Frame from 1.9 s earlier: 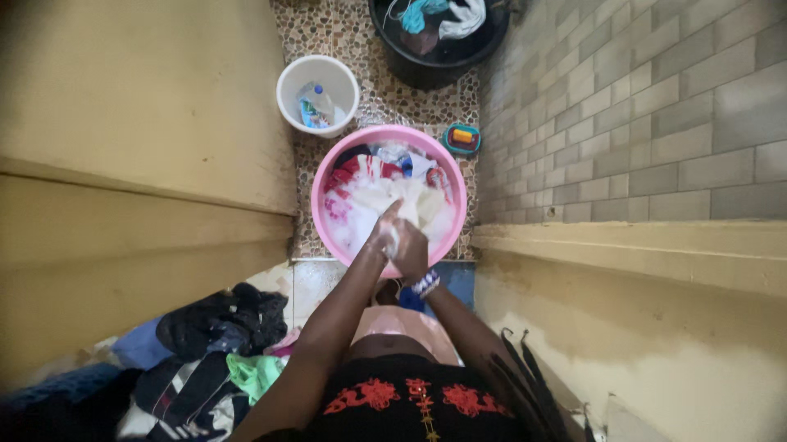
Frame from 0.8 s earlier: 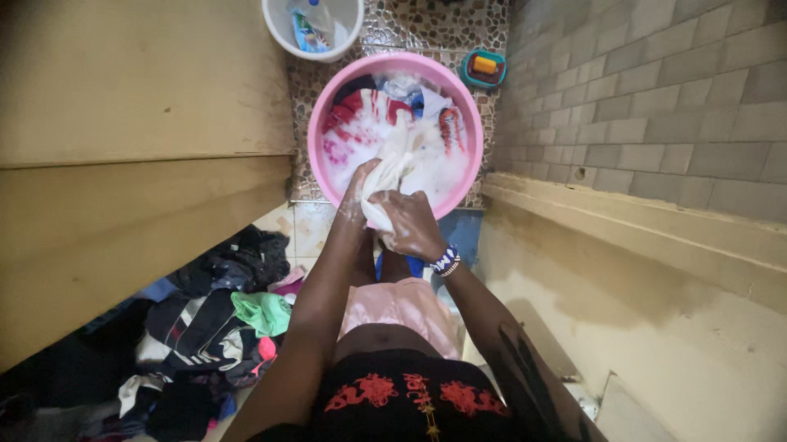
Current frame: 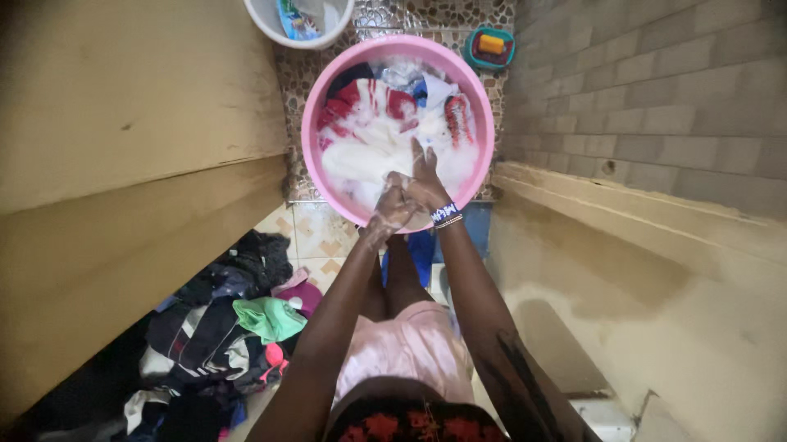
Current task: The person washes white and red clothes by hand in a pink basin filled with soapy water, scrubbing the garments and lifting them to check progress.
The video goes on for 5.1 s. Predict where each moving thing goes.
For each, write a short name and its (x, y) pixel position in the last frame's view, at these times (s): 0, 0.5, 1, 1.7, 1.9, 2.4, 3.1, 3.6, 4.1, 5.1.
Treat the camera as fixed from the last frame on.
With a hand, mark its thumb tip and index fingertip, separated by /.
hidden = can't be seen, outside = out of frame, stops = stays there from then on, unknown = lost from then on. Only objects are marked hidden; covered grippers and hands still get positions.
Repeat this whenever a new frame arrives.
white garment: (381, 166) (387, 179) (386, 161) (384, 174) (388, 168) (410, 160) (424, 155) (412, 152) (409, 148) (403, 169)
left hand: (411, 188)/(411, 184) (369, 156)/(390, 154) (386, 155)/(386, 142) (386, 164)/(384, 152) (391, 176)/(382, 165) (409, 168)/(398, 135) (405, 182)/(402, 161) (405, 172)/(400, 162) (390, 139)/(414, 145) (388, 156)/(408, 168)
right hand: (393, 165)/(404, 146) (377, 216)/(369, 193) (399, 167)/(404, 159) (365, 203)/(372, 187) (391, 180)/(402, 172) (428, 160)/(444, 146) (435, 172)/(433, 153) (416, 165)/(414, 149) (397, 166)/(406, 156) (400, 195)/(404, 170)

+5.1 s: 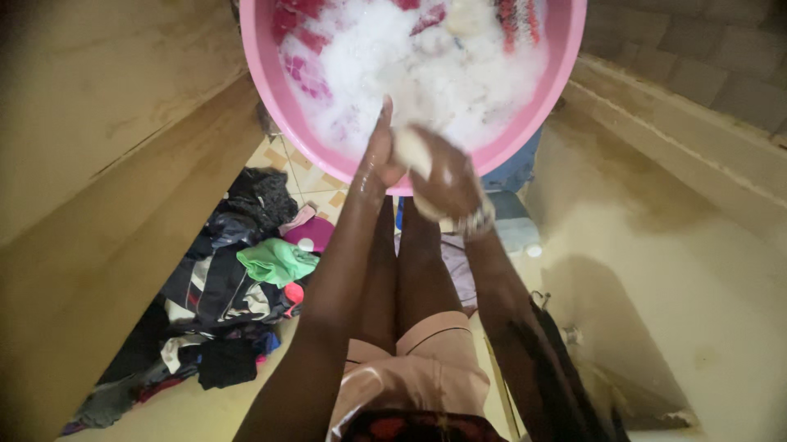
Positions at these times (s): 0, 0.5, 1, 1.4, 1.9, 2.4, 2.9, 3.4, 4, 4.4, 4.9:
white garment: (414, 123) (394, 83) (401, 121) (388, 109) (395, 113) (418, 132) (401, 118) (413, 126) (366, 141) (399, 95) (401, 111)
left hand: (387, 101)/(421, 115) (408, 108)/(412, 109) (382, 109)/(407, 109) (381, 104)/(395, 98) (374, 95)/(384, 88) (370, 124)/(417, 131) (386, 92)/(398, 104) (392, 123)/(408, 127) (332, 112)/(353, 115) (382, 116)/(359, 88) (383, 131)/(377, 123)
right hand: (413, 170)/(416, 128) (409, 114)/(440, 97) (403, 179)/(399, 137) (375, 152)/(392, 142) (406, 150)/(424, 85) (388, 156)/(401, 133) (412, 110)/(420, 112) (405, 134)/(404, 93) (368, 157)/(374, 141) (424, 107)/(459, 79) (420, 121)/(436, 99)

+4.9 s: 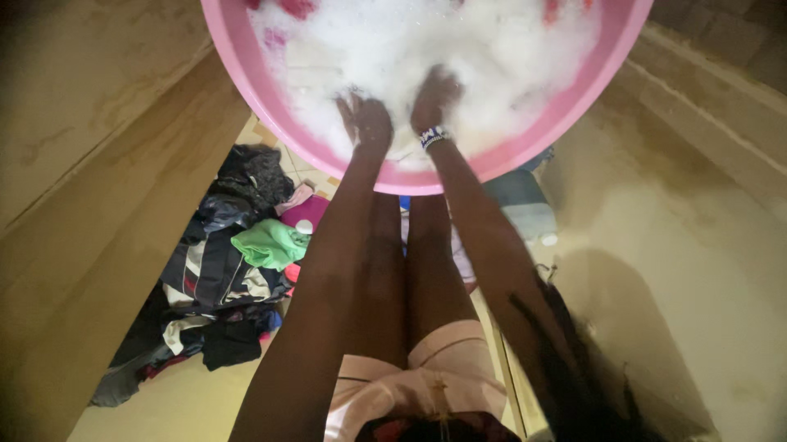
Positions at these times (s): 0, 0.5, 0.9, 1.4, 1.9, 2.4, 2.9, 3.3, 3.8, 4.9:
white garment: (400, 92) (377, 102) (391, 127) (402, 117) (439, 76) (452, 71) (507, 102) (485, 78) (499, 119) (459, 82)
left hand: (380, 114)/(373, 105) (371, 117)/(416, 123) (391, 158)/(426, 157) (308, 257)/(340, 243) (408, 244)/(421, 212) (452, 222)/(441, 182) (503, 218)/(510, 203) (449, 159)/(620, 270) (370, 304)/(559, 353) (489, 209)/(478, 165)
right hand: (421, 105)/(440, 78) (414, 163)/(413, 127) (471, 214)/(451, 198) (402, 107)/(406, 94) (422, 113)/(430, 93) (410, 108)/(434, 75) (510, 22)/(527, 1) (558, 83)/(445, 32) (528, 44)/(418, 38) (430, 44)/(446, 23)

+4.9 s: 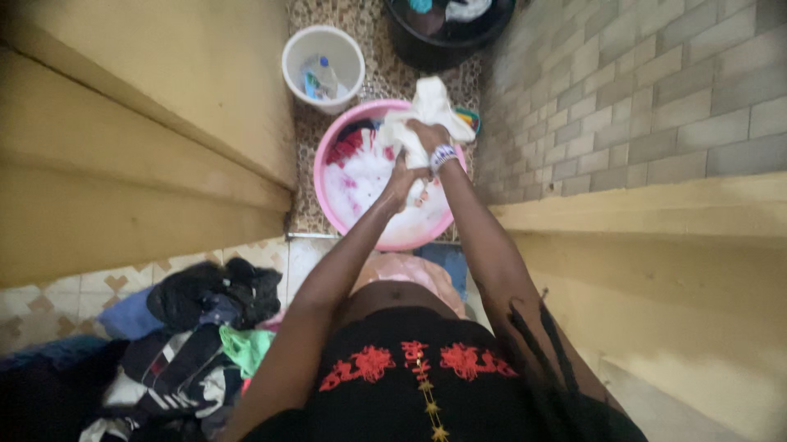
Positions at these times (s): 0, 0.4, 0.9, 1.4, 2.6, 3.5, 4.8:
white garment: (421, 133) (421, 158) (429, 156) (419, 166) (432, 159) (424, 147) (411, 178)
left hand: (431, 168)/(427, 155) (420, 128)/(434, 132) (428, 131)/(445, 127) (428, 169)/(427, 152) (438, 150)/(446, 151) (448, 142)/(431, 112) (434, 170)/(427, 144)
right hand: (409, 127)/(417, 128) (410, 152)/(419, 154) (446, 155)/(434, 141) (424, 128)/(421, 120) (497, 122)/(462, 57) (422, 99)/(433, 84) (411, 128)/(422, 114)

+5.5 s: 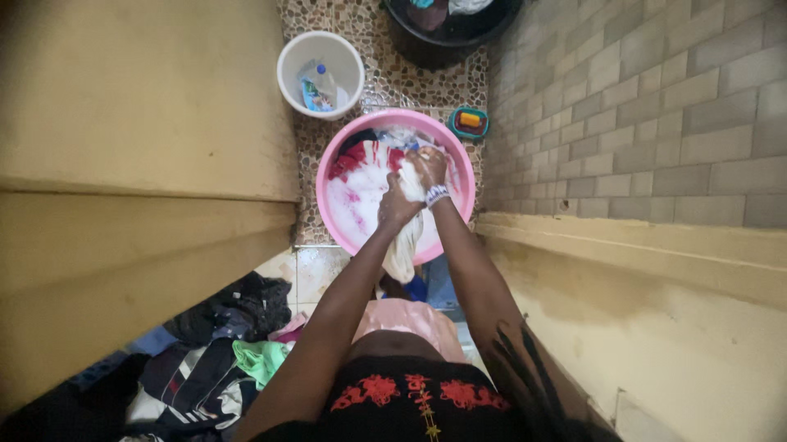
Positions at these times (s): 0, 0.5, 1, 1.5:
white garment: (407, 209) (397, 192) outside hidden
left hand: (425, 201)/(394, 173) (396, 161)/(382, 152) (417, 42)/(406, 27) (391, 152)/(390, 143)
right hand: (409, 147)/(414, 150) (406, 185)/(401, 174) (483, 15)/(459, 10) (389, 146)/(387, 141)

